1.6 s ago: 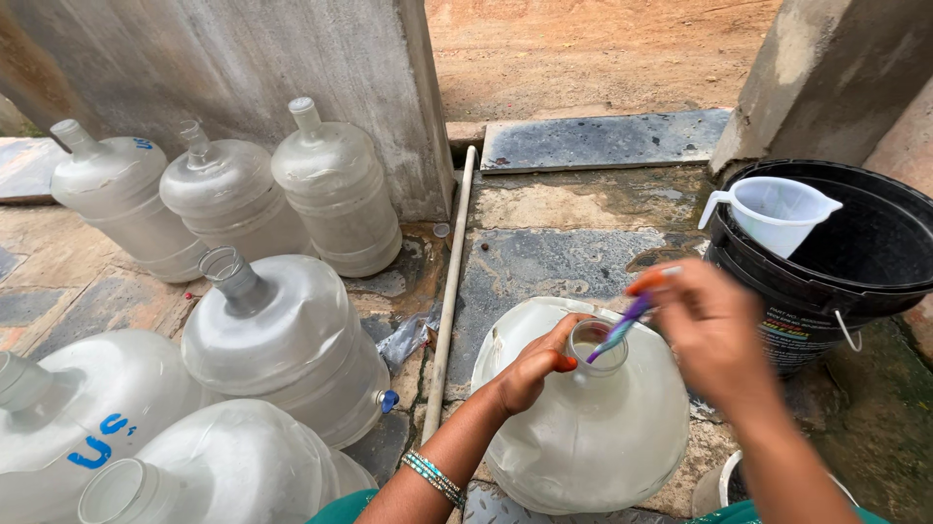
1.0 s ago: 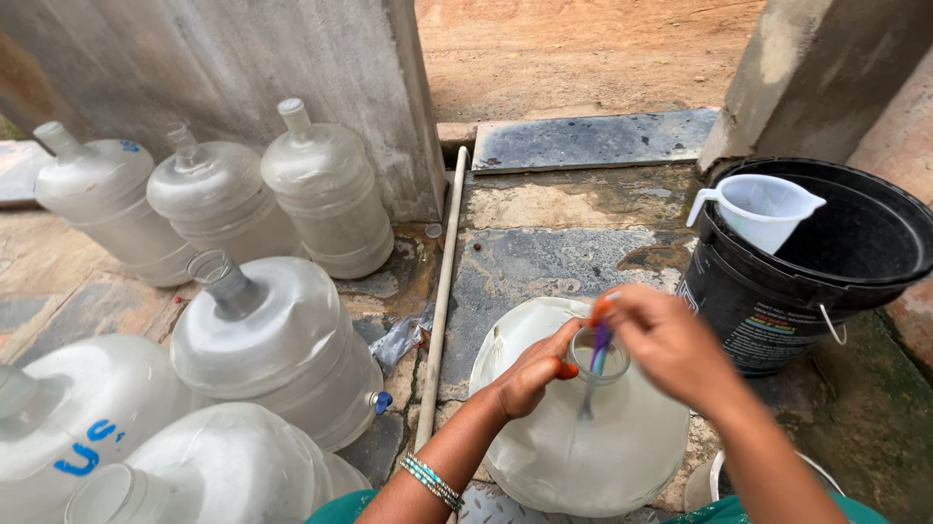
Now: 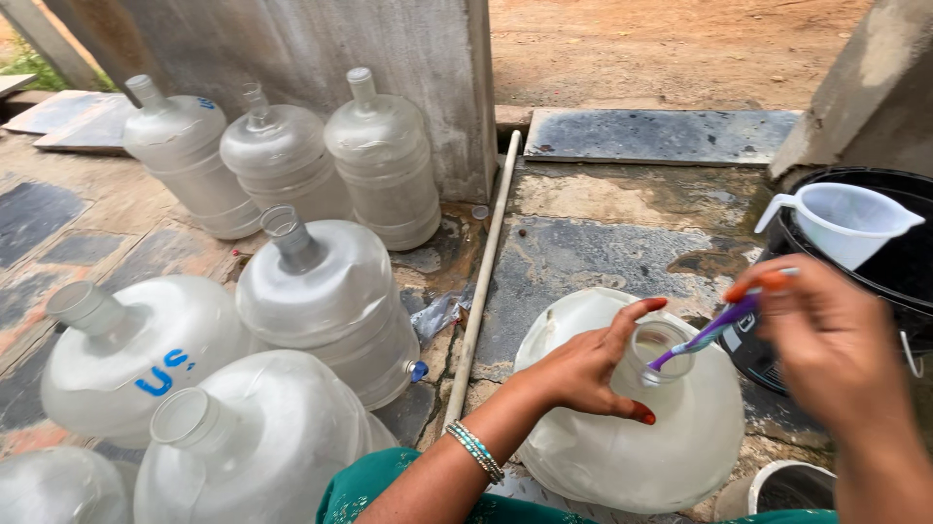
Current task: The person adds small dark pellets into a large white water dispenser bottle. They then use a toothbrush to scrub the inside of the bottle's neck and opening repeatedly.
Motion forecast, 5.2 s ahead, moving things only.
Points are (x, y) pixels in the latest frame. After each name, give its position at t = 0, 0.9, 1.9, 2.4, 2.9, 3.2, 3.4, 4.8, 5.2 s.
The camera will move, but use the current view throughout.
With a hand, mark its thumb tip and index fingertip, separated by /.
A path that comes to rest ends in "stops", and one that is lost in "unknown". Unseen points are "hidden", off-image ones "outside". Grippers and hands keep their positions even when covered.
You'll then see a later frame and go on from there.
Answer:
purple and teal toothbrush: (717, 325) (685, 328) (678, 379) (665, 345) (653, 341) (666, 370) (651, 363) (655, 357) (663, 366)
large dented translucent white water bottle: (630, 400) (632, 407) (648, 421) (634, 399) (617, 388) (636, 398) (632, 396) (615, 392) (636, 390)
left hand: (650, 427)/(659, 300) (654, 421)/(664, 337) (653, 444)/(685, 377) (641, 411)/(657, 343) (631, 388)/(634, 324) (660, 432)/(663, 366) (680, 427)/(654, 337) (648, 406)/(645, 334) (653, 427)/(670, 336)
right hand: (770, 281)/(737, 295) (718, 274)/(696, 296) (672, 365)/(680, 359) (691, 293)/(669, 311) (698, 305)/(669, 322) (679, 317)/(669, 345) (662, 340)/(659, 336) (676, 311)/(658, 325) (686, 313)/(669, 330)

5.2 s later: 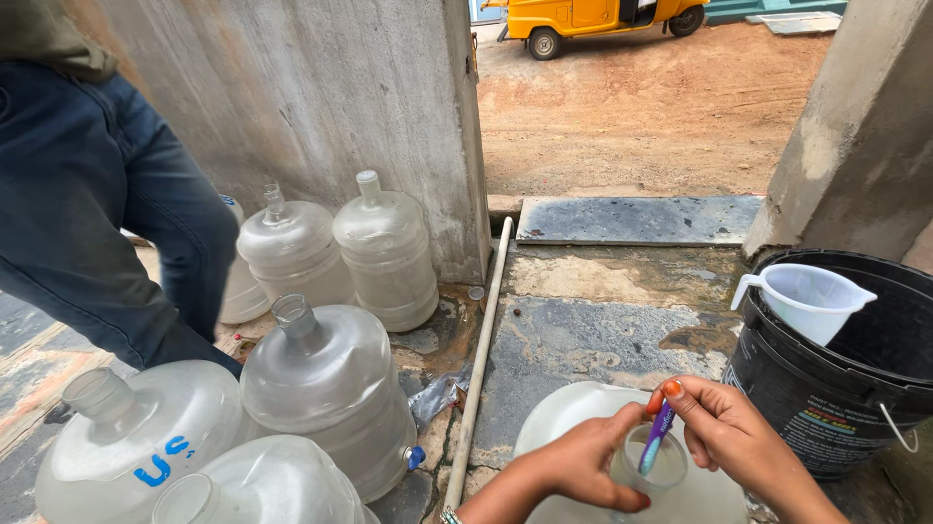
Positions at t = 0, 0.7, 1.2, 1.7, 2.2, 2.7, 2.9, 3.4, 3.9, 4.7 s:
purple and teal toothbrush: (653, 442) (645, 434) (680, 477) (676, 463) (658, 410) (667, 468) (679, 471) (655, 423) (685, 465) (672, 448)
large dented translucent white water bottle: (627, 469) (615, 471) (640, 496) (643, 498) (621, 474) (623, 487) (629, 485) (618, 473) (642, 485) (635, 476)
left hand: (647, 509)/(655, 412) (641, 496)/(656, 416) outside/(676, 472) (666, 521)/(688, 440) (681, 461)/(639, 398) outside/(671, 452) outside/(678, 451) (660, 467)/(630, 396) (649, 523)/(675, 444) (679, 491)/(651, 418)
right hand: (669, 388)/(655, 406) (685, 391)/(663, 404) (671, 449)/(664, 448) (678, 397)/(677, 429) (708, 380)/(683, 386) (693, 421)/(672, 438) (697, 424)/(679, 440) (701, 396)/(673, 400) (699, 429)/(685, 446) (677, 422)/(674, 426)

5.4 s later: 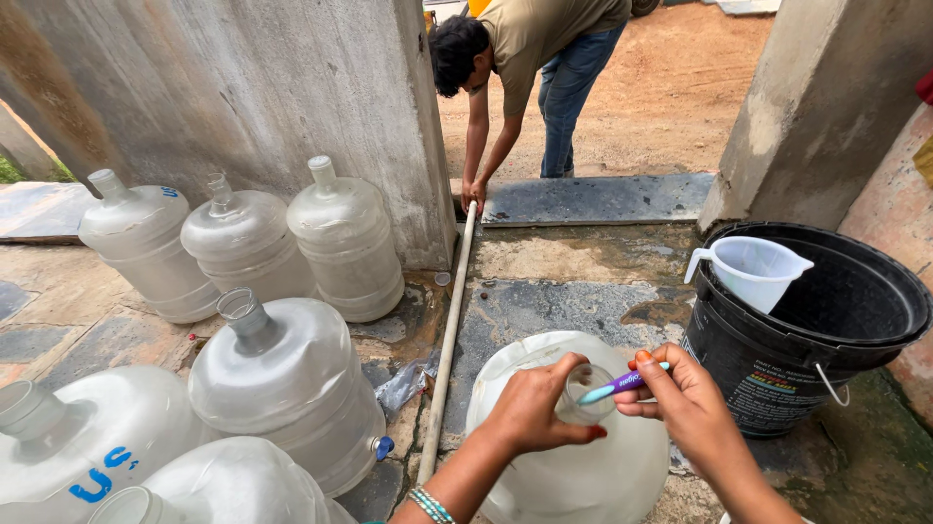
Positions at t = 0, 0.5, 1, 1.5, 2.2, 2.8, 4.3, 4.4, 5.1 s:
purple and teal toothbrush: (609, 389) (624, 415) (614, 399) (629, 436) (611, 392) (625, 438) (626, 406) (654, 392) (661, 400)
large dented translucent white water bottle: (569, 434) (584, 442) (572, 440) (588, 447) (580, 439) (585, 461) (579, 449) stops
left hand: (601, 437)/(584, 368) (632, 470)/(604, 385) (607, 462)/(603, 386) (610, 495)/(623, 417) (608, 429)/(586, 370) (588, 489)/(627, 418) (596, 454)/(621, 396) (592, 453)/(616, 401) (590, 453)/(612, 398)
right hand: (644, 363)/(632, 374) (643, 378)/(622, 390) (654, 367)/(630, 380) (640, 398)/(630, 424) (649, 368)/(623, 371) (633, 404)/(627, 419) (655, 350)/(636, 371) (704, 343)/(677, 357) (721, 354)/(693, 369)

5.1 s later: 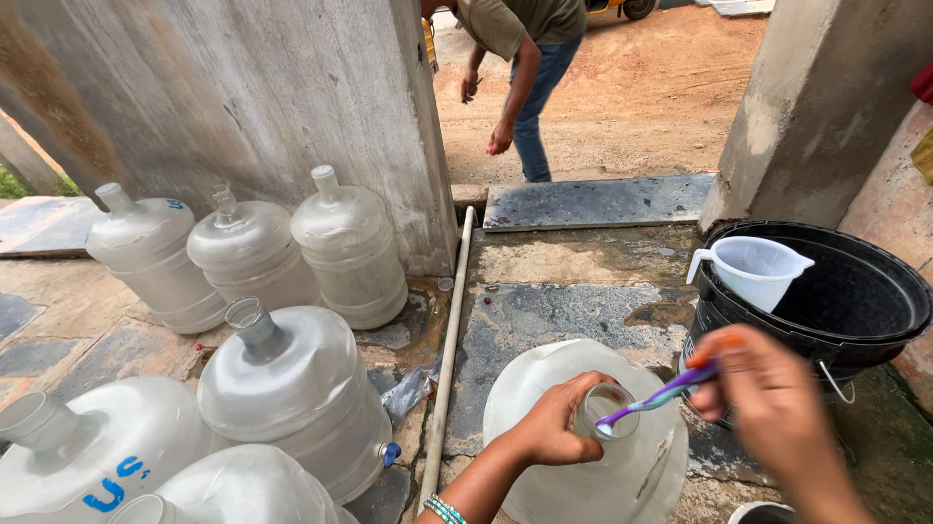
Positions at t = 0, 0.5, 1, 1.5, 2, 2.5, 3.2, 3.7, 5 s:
purple and teal toothbrush: (663, 394) (675, 397) (678, 401) (670, 402) (646, 403) (631, 412) (681, 424) (662, 424) (659, 414)
left hand: (595, 449)/(616, 395) (597, 451)/(619, 398) (596, 456)/(621, 401) (599, 459)/(626, 402) (596, 459)/(623, 408) (597, 459)/(621, 405) (595, 460)/(619, 406) (592, 464)/(621, 410) (589, 488)/(617, 425)
right hand: (721, 347)/(694, 363) (742, 341)/(711, 366) (733, 349)/(703, 375) (717, 344)/(694, 365) (686, 353)/(667, 373) (643, 363)/(635, 394) (728, 386)/(713, 428) (705, 384)/(696, 422) (693, 379)/(674, 379)

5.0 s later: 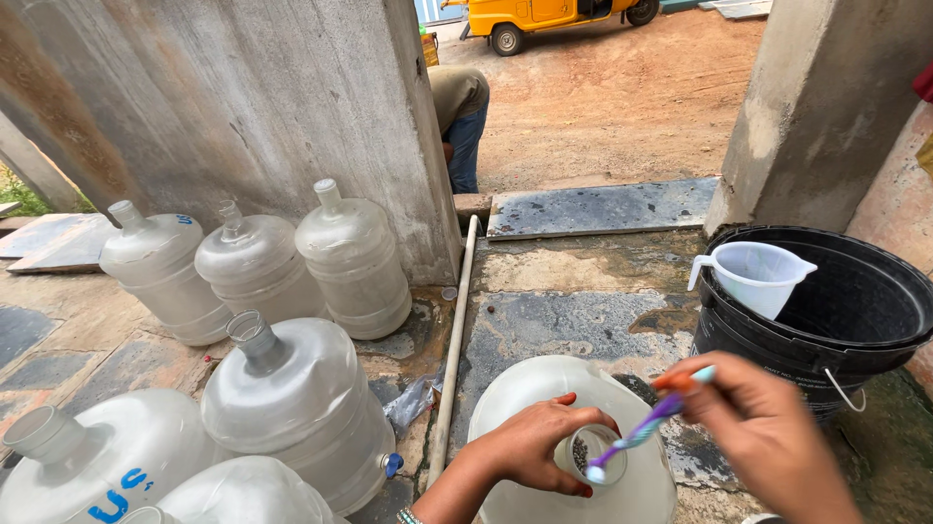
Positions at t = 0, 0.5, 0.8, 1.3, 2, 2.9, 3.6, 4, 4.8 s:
purple and teal toothbrush: (650, 422) (662, 407) (595, 417) (605, 429) (609, 435) (631, 424) (611, 430) (678, 418) (615, 438)
left hand: (585, 498)/(613, 434) (609, 462)/(600, 381) (603, 457)/(593, 390) (608, 487)/(619, 407) (618, 489)/(625, 413) (619, 485)/(625, 418) (636, 477)/(613, 396) (605, 497)/(622, 423) (608, 493)/(624, 422)
right hand: (683, 386)/(665, 386) (695, 375)/(682, 384) (604, 392)/(599, 395) (615, 390)/(611, 402) (612, 393)/(609, 407) (651, 386)/(646, 409) (610, 395)/(613, 413) (712, 360)/(691, 383) (625, 405)/(624, 425)

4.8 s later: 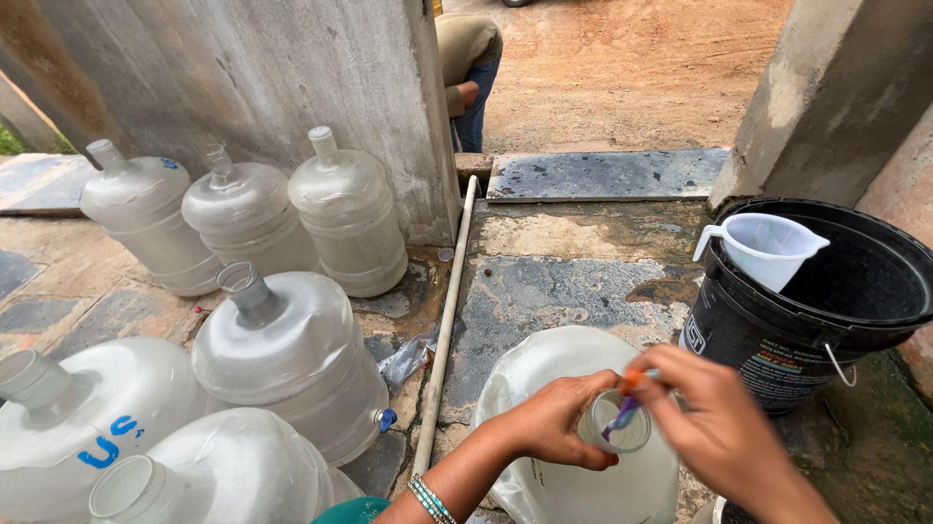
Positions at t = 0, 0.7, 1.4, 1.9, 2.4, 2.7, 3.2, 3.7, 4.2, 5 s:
purple and teal toothbrush: (624, 412) (632, 408) (691, 406) (646, 410) (633, 420) (673, 412) (688, 412) (670, 410) (640, 418) (664, 407)
left hand: (609, 464)/(629, 395) (619, 460)/(631, 393) (611, 454)/(630, 392) (611, 455)/(630, 396) (617, 458)/(632, 396) (614, 455)/(630, 398) (615, 453)/(629, 394) (617, 460)/(633, 399) (615, 462)/(636, 404) (622, 439)/(612, 372)
right hand: (637, 380)/(632, 398) (630, 372)/(631, 391) (748, 360)/(723, 398) (673, 374)/(667, 398) (630, 370)/(633, 394) (704, 377)/(701, 405) (740, 374)/(726, 419) (709, 380)/(698, 401) (665, 379)/(662, 413) (725, 382)/(721, 418)

